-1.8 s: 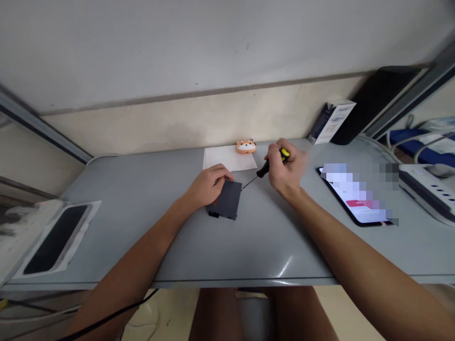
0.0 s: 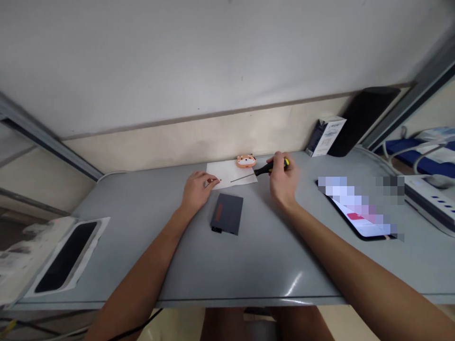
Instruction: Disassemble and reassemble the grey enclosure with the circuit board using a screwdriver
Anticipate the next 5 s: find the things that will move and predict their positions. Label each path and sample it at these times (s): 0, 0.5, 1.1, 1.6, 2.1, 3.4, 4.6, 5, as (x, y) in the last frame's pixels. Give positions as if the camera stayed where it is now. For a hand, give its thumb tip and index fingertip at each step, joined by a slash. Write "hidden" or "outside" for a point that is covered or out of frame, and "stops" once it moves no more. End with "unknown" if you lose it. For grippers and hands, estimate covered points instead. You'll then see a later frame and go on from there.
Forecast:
black and yellow screwdriver: (264, 170) (264, 175) (273, 194) (267, 197) (261, 191) (269, 180) (257, 172) (259, 172)
grey enclosure cover: (227, 213) (227, 213) (244, 209) (246, 208) (247, 204) (275, 203) stops
enclosure base with green circuit board: (225, 217) (225, 217) (244, 214) (245, 211) (247, 206) (242, 205) stops
left hand: (217, 180)/(217, 183) (218, 183)/(218, 184) (242, 226)/(246, 195) (244, 230)/(241, 196) (252, 223)/(240, 197) (244, 220)/(242, 202) (246, 215)/(245, 208) (246, 214)/(243, 209)
right hand: (275, 151)/(269, 164) (272, 154)/(267, 170) (272, 171)/(274, 193) (258, 182)/(279, 193) (264, 174)/(269, 192) (270, 162)/(275, 177) (263, 149)/(259, 157) (272, 140)/(261, 157)

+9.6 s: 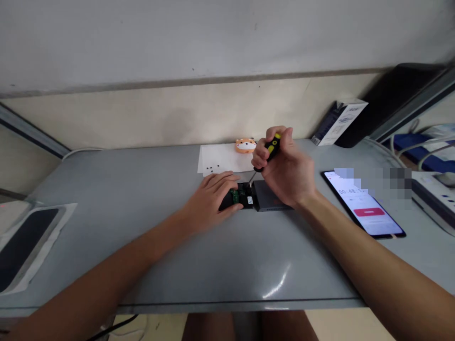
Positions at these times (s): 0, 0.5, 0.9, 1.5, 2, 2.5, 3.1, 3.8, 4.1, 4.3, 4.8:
black and yellow screwdriver: (262, 161) (261, 163) (262, 163) (263, 163) (266, 161) (278, 149) (283, 149) (235, 162) (233, 166) (235, 164) (236, 164)
tiny black screw: hidden hidden hidden hidden hidden (236, 171) (246, 163) hidden hidden hidden hidden
left hand: (241, 204)/(238, 194) (238, 198)/(239, 192) (234, 196)/(239, 192) (235, 196)/(239, 193) (235, 195)/(240, 192) (237, 168)/(236, 172) (233, 162)/(232, 170) (220, 179)/(215, 191) stops
right hand: (286, 116)/(273, 144) (286, 115)/(273, 146) (289, 113)/(273, 146) (289, 114)/(272, 146) (296, 111)/(279, 144) (325, 105)/(302, 130) (326, 99)/(303, 130) (256, 117)/(245, 147) (257, 119)/(244, 150) stops

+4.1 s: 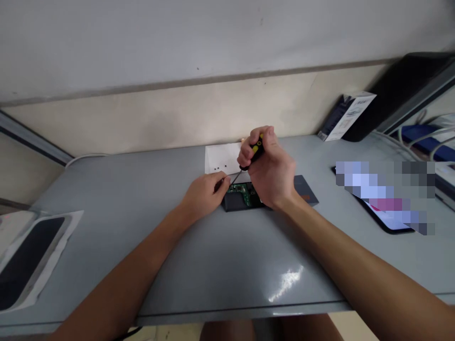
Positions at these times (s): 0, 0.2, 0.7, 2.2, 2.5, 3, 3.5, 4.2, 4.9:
right hand: (275, 110)/(258, 145) (277, 110)/(263, 144) (276, 111)/(260, 143) (270, 108)/(250, 136) (278, 102)/(258, 140) (266, 119)/(260, 143) (280, 109)/(260, 136) (265, 116)/(261, 140) (264, 120)/(253, 143)

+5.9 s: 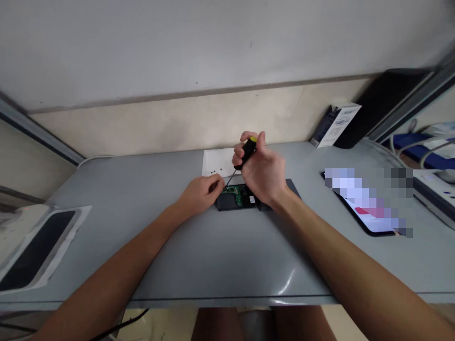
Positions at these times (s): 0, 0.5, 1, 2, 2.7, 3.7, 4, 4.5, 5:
right hand: (260, 122)/(247, 142) (258, 122)/(241, 141) (269, 116)/(246, 144) (275, 116)/(250, 144) stops

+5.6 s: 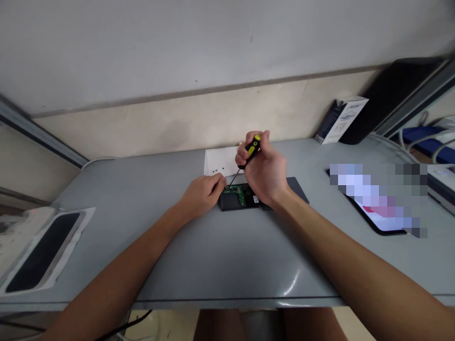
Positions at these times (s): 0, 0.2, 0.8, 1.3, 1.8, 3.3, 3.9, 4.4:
black and yellow screwdriver: (245, 161) (245, 161) (244, 161) (246, 161) (248, 159) (266, 148) (284, 144) (294, 137)
tiny black screw: hidden hidden hidden hidden (228, 187) (222, 176) (238, 159) (243, 164)
left hand: (224, 180)/(222, 191) (224, 179)/(222, 191) (224, 180)/(222, 191) (223, 178)/(220, 191) (223, 179)/(226, 186) (222, 178)/(223, 184) (238, 158)/(238, 163) (247, 171)/(243, 162)
right hand: (277, 112)/(254, 146) (276, 113)/(254, 146) (273, 116)/(256, 144) (271, 118)/(254, 144) (276, 115)/(257, 143) (302, 112)/(283, 129) (312, 121)/(304, 128) (333, 98)/(310, 119)

